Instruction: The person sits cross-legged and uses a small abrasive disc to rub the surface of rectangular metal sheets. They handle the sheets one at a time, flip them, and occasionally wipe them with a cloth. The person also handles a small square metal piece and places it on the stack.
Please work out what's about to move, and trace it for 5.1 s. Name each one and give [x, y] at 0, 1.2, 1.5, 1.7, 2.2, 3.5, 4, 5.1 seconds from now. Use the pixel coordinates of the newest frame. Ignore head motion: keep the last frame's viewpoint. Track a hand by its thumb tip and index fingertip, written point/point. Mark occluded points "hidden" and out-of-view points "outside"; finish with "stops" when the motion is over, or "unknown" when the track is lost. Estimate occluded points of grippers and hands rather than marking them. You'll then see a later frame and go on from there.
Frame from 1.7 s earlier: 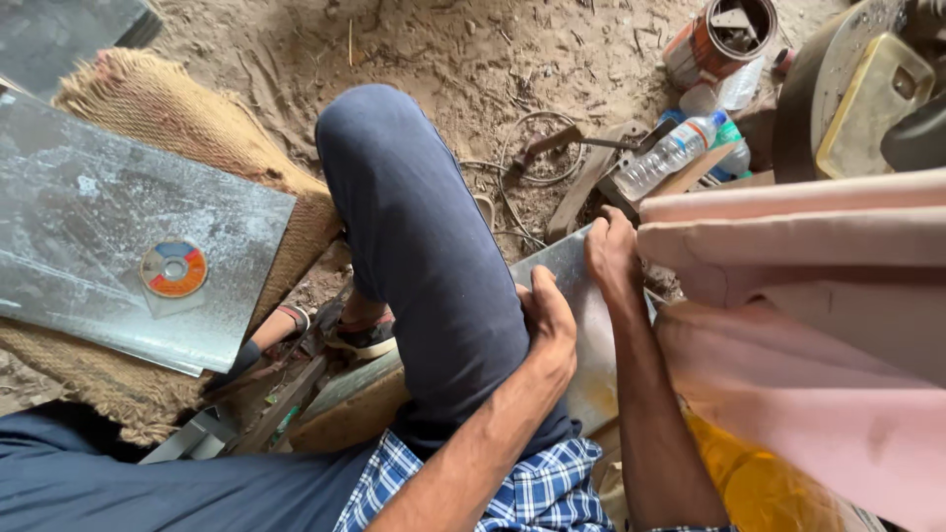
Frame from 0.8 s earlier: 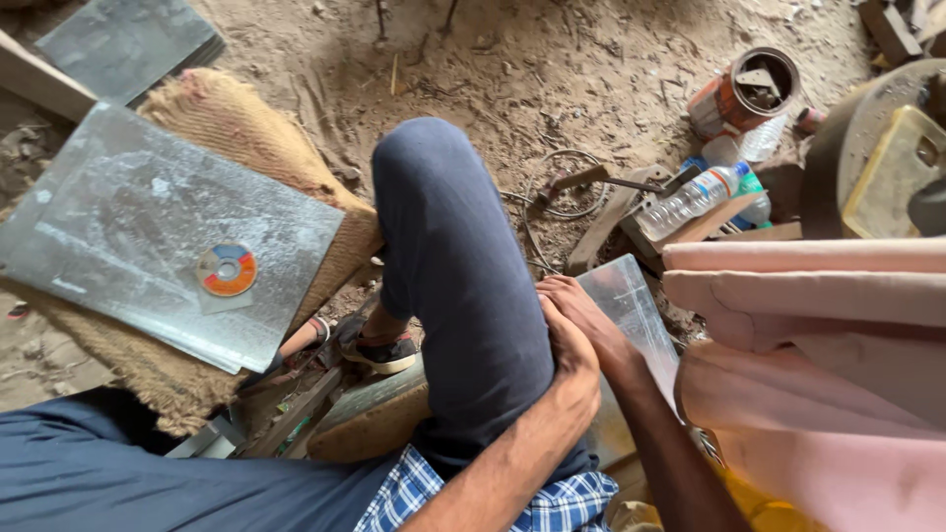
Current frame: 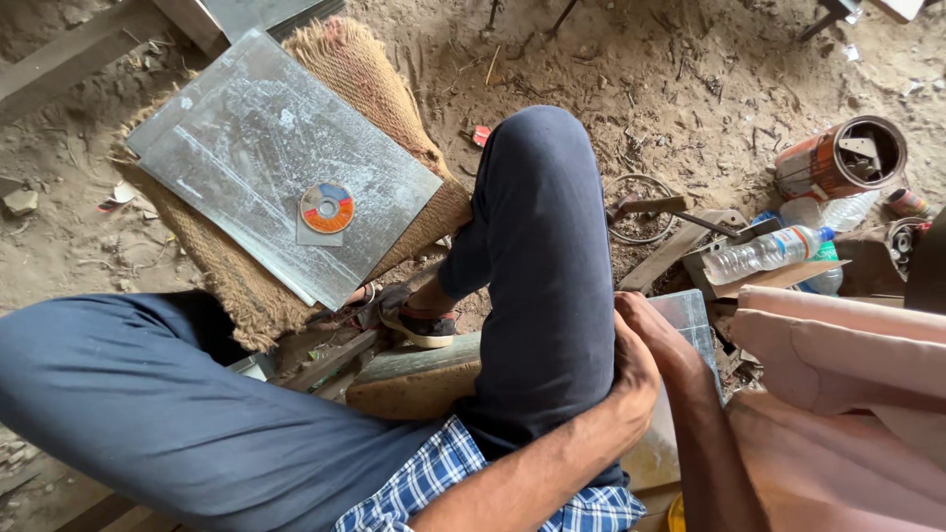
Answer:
left hand: [589, 191]/[552, 186] [631, 465]/[628, 429] [625, 463]/[610, 430] [628, 467]/[627, 426] [626, 471]/[604, 436] [469, 256]/[473, 219] [225, 268]/[207, 243] [259, 250]/[217, 212]
right hand: [612, 321]/[595, 295] [713, 388]/[721, 380] [714, 392]/[722, 384] [720, 399]/[728, 389] [726, 399]/[734, 388] [625, 206]/[616, 169] [332, 212]/[304, 176] [374, 177]/[351, 145]

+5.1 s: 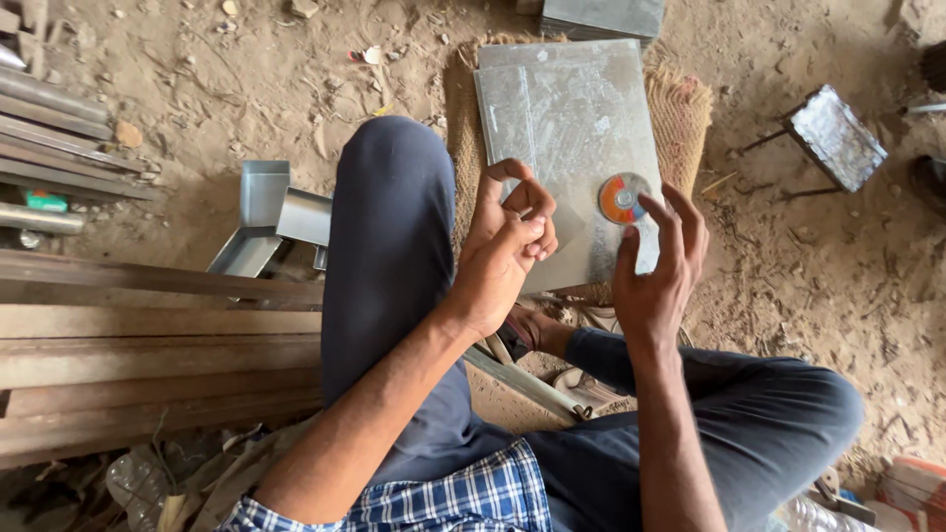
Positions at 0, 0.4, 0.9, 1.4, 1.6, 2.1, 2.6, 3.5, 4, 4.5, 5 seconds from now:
small square metal piece: hidden hidden hidden [650, 269] [642, 274] [634, 278] [626, 281] [626, 281] [627, 282] [629, 283] [737, 266]
left hand: [536, 228]/[533, 177] [539, 223]/[542, 184] [560, 218]/[542, 185] [570, 266]/[534, 236] [574, 261]/[536, 234] [585, 268]/[546, 249] [585, 270]/[547, 250] [582, 269]/[546, 252] [580, 271]/[543, 254] [588, 271]/[553, 254] [547, 257]/[512, 221]
right hand: [633, 231]/[645, 197] [621, 249]/[628, 228] [544, 316]/[558, 261] [655, 270]/[657, 266] [653, 271]/[641, 283] [639, 268]/[624, 272] [636, 269]/[618, 267] [631, 267]/[615, 266] [633, 268]/[615, 270] [630, 268]/[616, 274] [769, 254]/[733, 250]

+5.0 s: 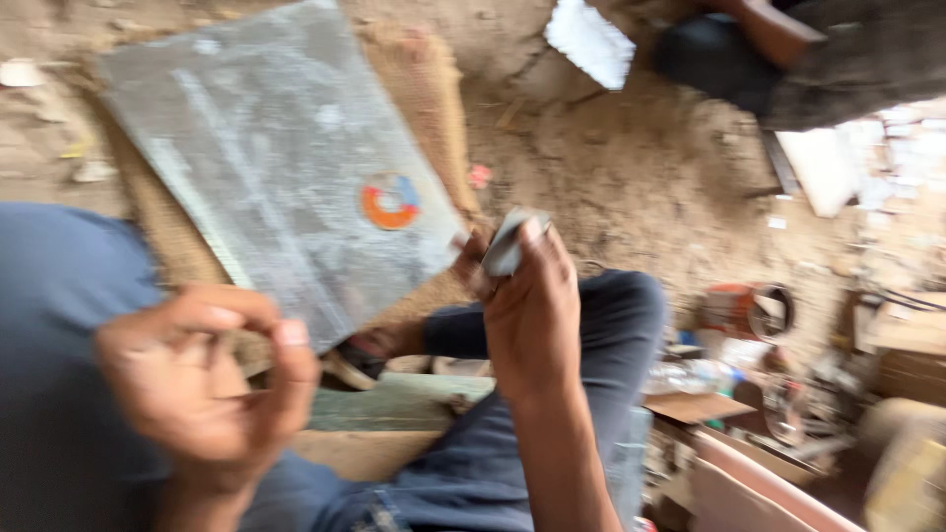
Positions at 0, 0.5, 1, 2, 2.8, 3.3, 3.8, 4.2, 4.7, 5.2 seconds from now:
small square metal piece: [511, 244] [563, 228] [556, 216] [513, 237] [453, 129] [476, 127] [560, 221] [554, 201] [475, 210] [175, 210]
left hand: [295, 325]/[213, 307] [311, 296]/[256, 274] [25, 289]/outside unknown
right hand: [535, 223]/[505, 224] [563, 225]/[560, 222] [561, 214]/[551, 210] [515, 221]/[508, 220] [452, 121]/[456, 120] [479, 126]/[488, 111] [564, 232]/[570, 220] [556, 213]/[566, 203] [483, 230]/[488, 207] [201, 214]/[201, 177]

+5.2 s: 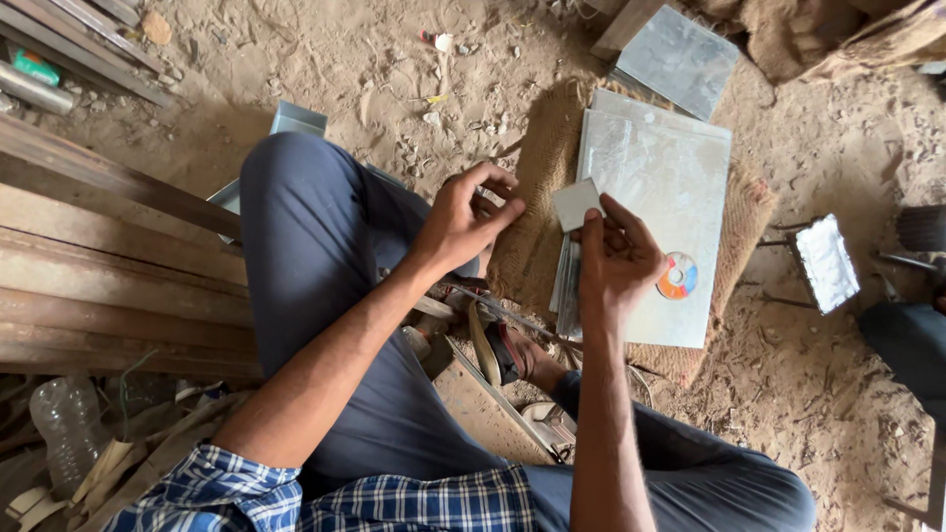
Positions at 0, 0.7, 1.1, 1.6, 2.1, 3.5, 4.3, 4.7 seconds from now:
small square metal piece: [576, 204] [572, 209] [567, 210] [576, 211] [575, 214] [602, 204] [596, 203] [593, 204]
left hand: [518, 208]/[512, 197] [535, 205]/[534, 195] [534, 206]/[534, 192] [540, 213]/[542, 199] [529, 212]/[533, 196] [528, 194]/[528, 184] [530, 224]/[512, 227] [513, 252]/[494, 254]
right hand: [592, 216]/[607, 197] [586, 219]/[598, 201] [608, 224]/[592, 199] [590, 223]/[593, 202] [591, 228]/[594, 207] [618, 219]/[627, 204] [612, 216]/[620, 199] [608, 216]/[616, 199]

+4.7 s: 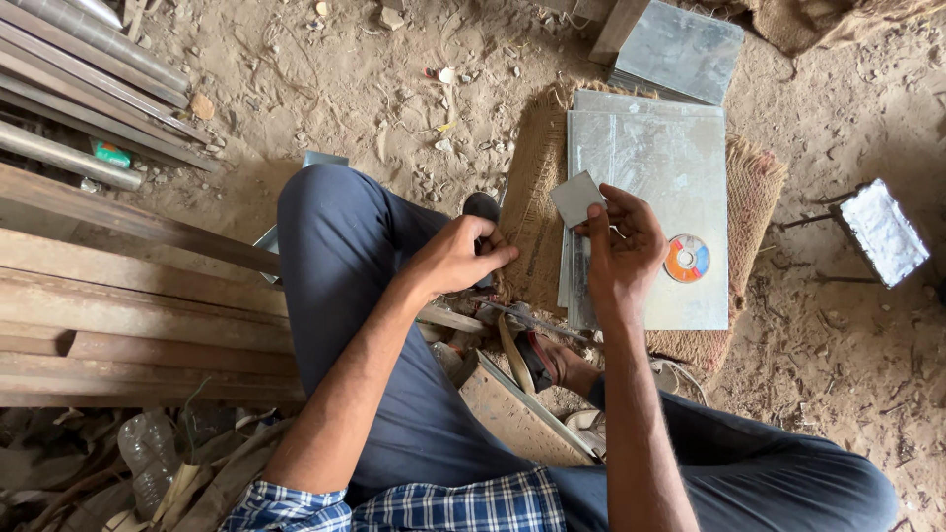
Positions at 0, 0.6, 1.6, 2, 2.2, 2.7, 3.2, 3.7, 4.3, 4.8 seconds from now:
left hand: [513, 255]/[496, 260] [501, 285]/[486, 283] [420, 85]/[371, 48] [522, 176]/[515, 175] [534, 179]/[522, 179] [531, 161]/[521, 163] [547, 167]/[534, 166] [554, 125]/[539, 125] [553, 116]/[539, 125] [509, 94]/[515, 113]

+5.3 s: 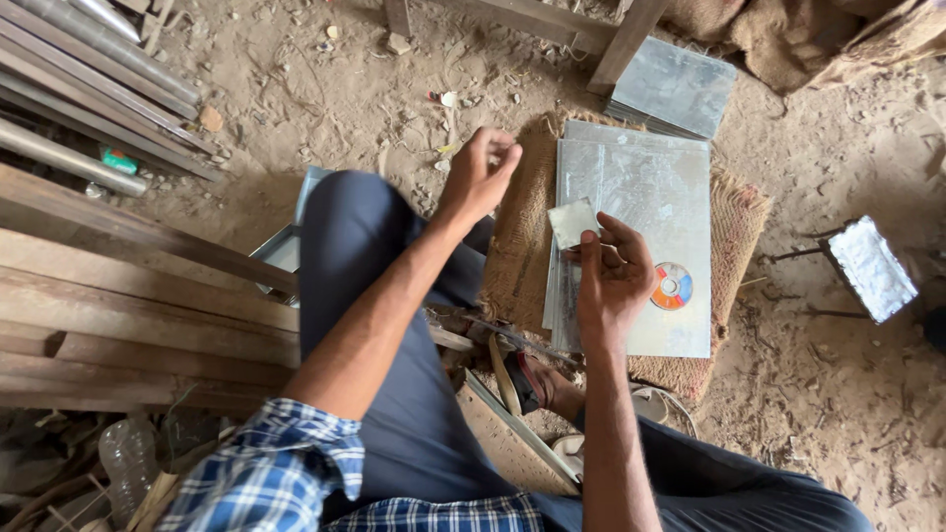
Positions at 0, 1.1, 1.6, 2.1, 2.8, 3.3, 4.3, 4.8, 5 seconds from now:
small square metal piece: [573, 223] [535, 207] [531, 209] [524, 208] [539, 208] [558, 215] stops
burlap sack: [520, 236] [449, 173] [457, 182] [464, 188] [502, 213] [514, 213] stops
left hand: [517, 148]/[509, 144] [473, 161]/[453, 185] [472, 163]/[453, 187] [469, 162]/[456, 185] [480, 172]/[461, 182] [487, 170]/[475, 168] [494, 221]/[490, 228] [441, 194]/[443, 199] [414, 166]/[416, 178]
right hand: [588, 234]/[600, 218] [546, 209]/[557, 195] [543, 212]/[556, 198] [536, 212]/[549, 198] [552, 213]/[564, 199] [574, 221]/[585, 203] stops

